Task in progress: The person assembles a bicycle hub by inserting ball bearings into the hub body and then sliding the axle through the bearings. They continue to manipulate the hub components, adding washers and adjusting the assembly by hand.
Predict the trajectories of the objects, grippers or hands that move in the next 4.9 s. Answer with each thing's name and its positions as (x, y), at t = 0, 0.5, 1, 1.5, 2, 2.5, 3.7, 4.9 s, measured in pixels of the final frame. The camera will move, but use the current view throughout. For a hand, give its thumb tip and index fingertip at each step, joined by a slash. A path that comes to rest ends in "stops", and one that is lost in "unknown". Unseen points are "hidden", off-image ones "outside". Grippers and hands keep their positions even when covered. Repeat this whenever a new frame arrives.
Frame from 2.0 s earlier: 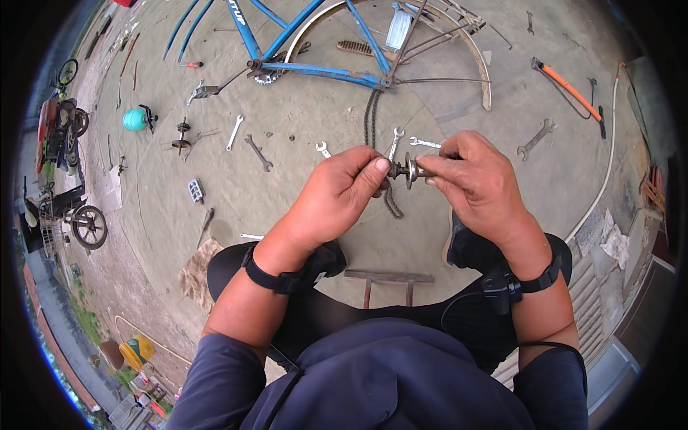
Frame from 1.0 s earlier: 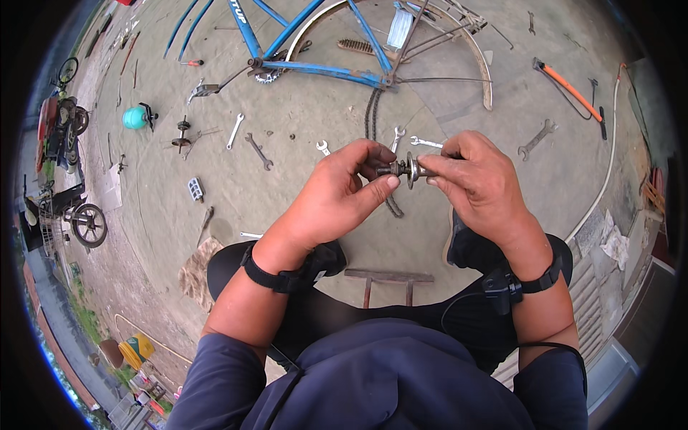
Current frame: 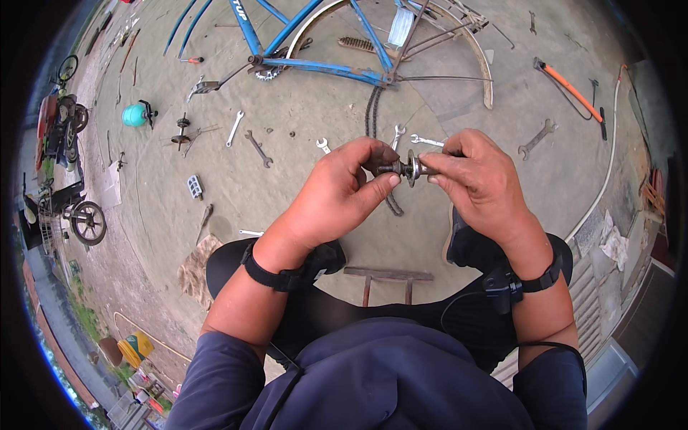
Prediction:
left hand: (396, 174)/(388, 163) (402, 174)/(396, 164) (403, 175)/(395, 166) (405, 168)/(397, 172) (404, 179)/(398, 164) (406, 172)/(401, 175) (409, 176)/(400, 166) (406, 176)/(398, 165)

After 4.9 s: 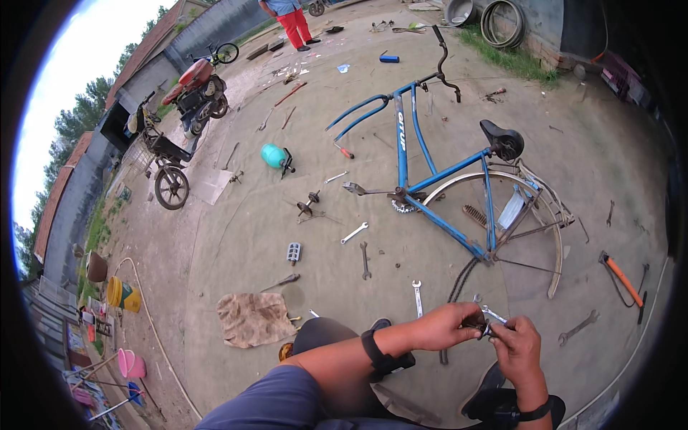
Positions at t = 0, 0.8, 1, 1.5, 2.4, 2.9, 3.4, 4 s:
left hand: (480, 332)/(477, 324) (475, 334)/(475, 326) (478, 335)/(480, 324) (475, 332)/(477, 326) (469, 333)/(471, 324) (468, 326)/(464, 328) stops

